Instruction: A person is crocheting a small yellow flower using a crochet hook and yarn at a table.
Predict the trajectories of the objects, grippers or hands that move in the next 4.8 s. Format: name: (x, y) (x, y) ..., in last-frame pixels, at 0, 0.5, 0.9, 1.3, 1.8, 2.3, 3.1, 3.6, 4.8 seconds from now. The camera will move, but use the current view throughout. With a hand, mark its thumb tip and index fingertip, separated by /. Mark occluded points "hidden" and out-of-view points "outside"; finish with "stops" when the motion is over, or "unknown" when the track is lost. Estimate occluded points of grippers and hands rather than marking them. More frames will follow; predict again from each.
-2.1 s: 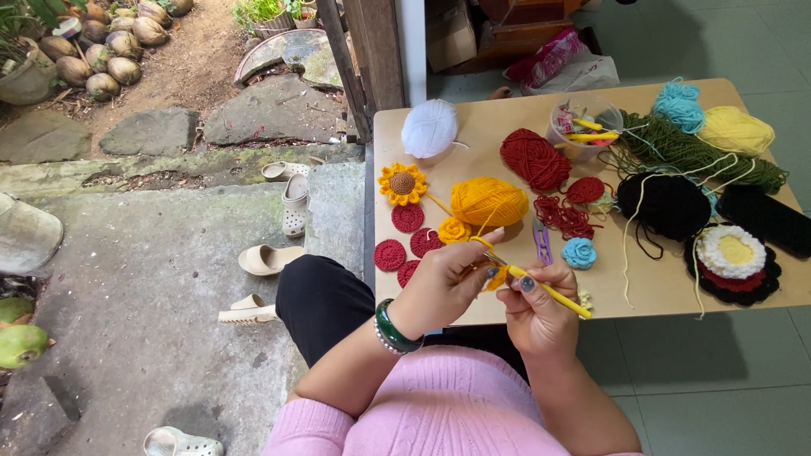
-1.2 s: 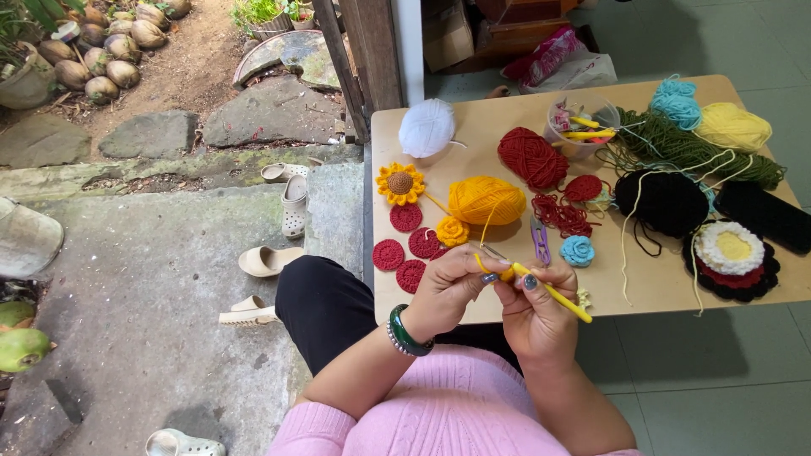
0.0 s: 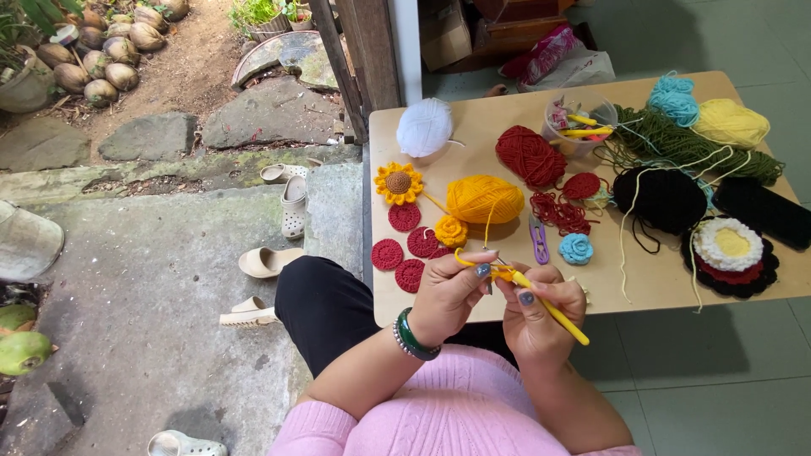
yellow crochet hook: (544, 300) (543, 289) (549, 304) (556, 303) (561, 301) (562, 298) (520, 330) (542, 327) (533, 282)
small yellow crochet piece: (502, 272) (500, 272) (500, 293) (500, 291) (509, 297) (505, 290) (484, 294) (500, 291) (502, 282)
left hand: (485, 267)/(492, 252) (478, 258)/(479, 254) (486, 265)/(489, 262) (493, 271)/(497, 261) (487, 282)/(491, 271) (490, 272)/(494, 258) (479, 247)/(490, 246) (484, 261)/(491, 255) (499, 295)/(498, 261)
right hand: (521, 291)/(535, 292) (530, 288)/(541, 285) (529, 306)/(540, 301) (533, 306)/(539, 299) (543, 308)/(548, 299) (536, 303)/(540, 296) (502, 329)/(510, 333) (514, 316)/(521, 316) (539, 275)/(531, 275)

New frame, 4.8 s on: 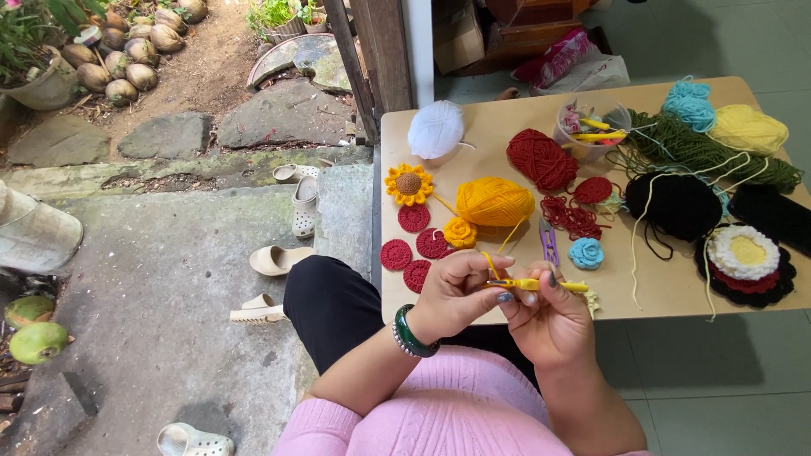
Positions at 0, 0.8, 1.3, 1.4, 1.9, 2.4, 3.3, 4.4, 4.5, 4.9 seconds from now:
yellow crochet hook: (542, 285) (559, 299) (551, 275) (552, 281) (573, 303) (573, 307) (565, 323) (548, 332) (545, 326) (569, 325)
small yellow crochet piece: (511, 284) (515, 271) (521, 275) (523, 284) (520, 297) (518, 294) (519, 290) (521, 292) (520, 286) (511, 291)
left hand: (507, 296)/(507, 262) (505, 283)/(505, 235) (482, 262)/(504, 231) (480, 256)/(509, 241) (496, 258)/(522, 254) (495, 256)/(519, 252) (484, 252)/(491, 291) (499, 255)/(526, 249) (496, 257)/(518, 238) (486, 249)/(513, 260)
right hand: (549, 277)/(540, 278) (539, 290)/(551, 287) (562, 276)/(555, 268) (560, 280)/(553, 272) (555, 303)/(557, 295) (549, 306)/(552, 299) (550, 325)/(557, 321) (529, 329)/(542, 320) (529, 322)/(537, 311) (535, 323)/(546, 318)

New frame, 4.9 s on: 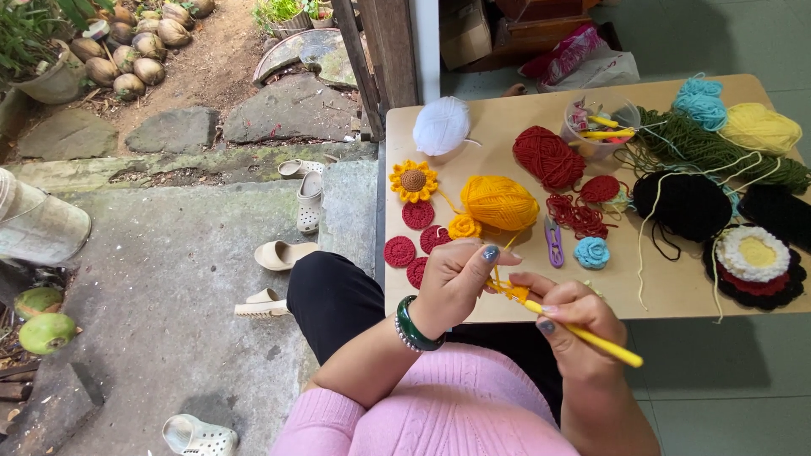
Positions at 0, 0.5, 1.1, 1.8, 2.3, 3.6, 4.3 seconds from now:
yellow crochet hook: (573, 327) (570, 299) (562, 287) (564, 278) (561, 283) (556, 272) (574, 303)
small yellow crochet piece: (514, 291) (519, 301) (522, 276) (519, 268) (516, 272) (528, 268) (520, 300)
left hand: (490, 249)/(518, 261) (496, 246)/(536, 266) (526, 281)/(528, 266) (516, 281)/(514, 252) (501, 288)/(503, 206) (509, 273)/(521, 256) (501, 298)/(500, 296)
right hand: (539, 325)/(550, 319) (557, 297)/(555, 291) (557, 278)/(558, 277) (558, 270)/(562, 270) (554, 276)/(559, 276) (568, 269)/(562, 267) (566, 305)/(569, 299)

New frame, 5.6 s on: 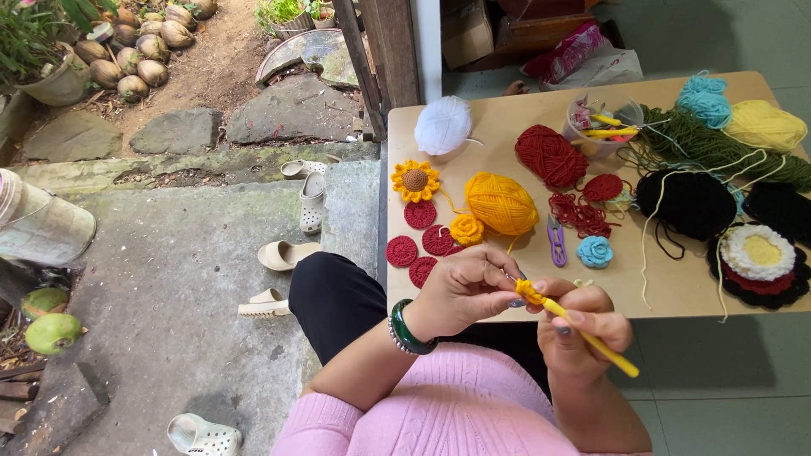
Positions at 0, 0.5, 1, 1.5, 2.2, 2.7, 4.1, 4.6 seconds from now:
yellow crochet hook: (573, 322) (564, 316) (583, 306) (565, 291) (559, 286) (565, 280) (572, 308) (636, 331)
small yellow crochet piece: (528, 294) (521, 281) (524, 290) (523, 298) (526, 292) (529, 286) (532, 329) (577, 346)
left hand: (517, 300)/(520, 290) (517, 297)/(510, 293) (504, 280)/(504, 278) (510, 288)/(510, 292) (507, 286)/(514, 276) (505, 282)/(511, 282) (519, 254)/(523, 244) (579, 254)/(579, 243)
right hand: (558, 324)/(570, 322) (545, 310)/(560, 310) (560, 300)/(569, 299) (564, 288)/(566, 283) (558, 283)/(558, 278) (564, 277)/(562, 272) (566, 312)/(561, 303) (617, 343)/(619, 333)

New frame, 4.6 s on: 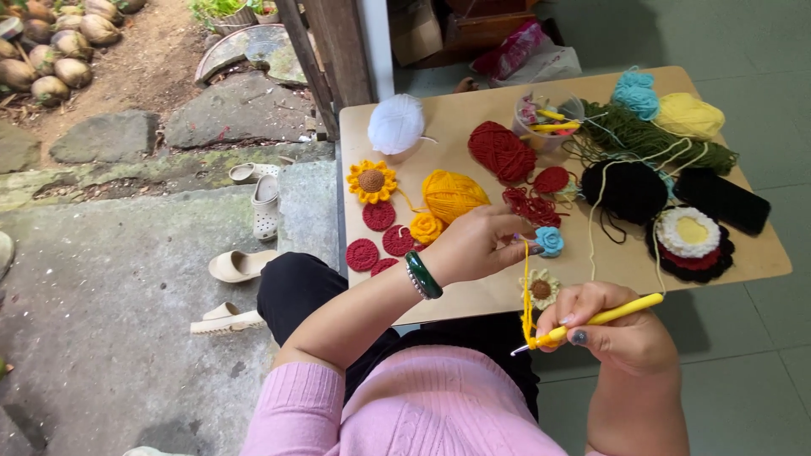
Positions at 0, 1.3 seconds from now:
yellow crochet hook: (589, 322) (627, 291)
small yellow crochet piece: (537, 339) (559, 301)
left hand: (534, 250)/(534, 238) (534, 310)/(543, 308)
right hand: (573, 335)/(575, 325) (615, 299)/(616, 289)

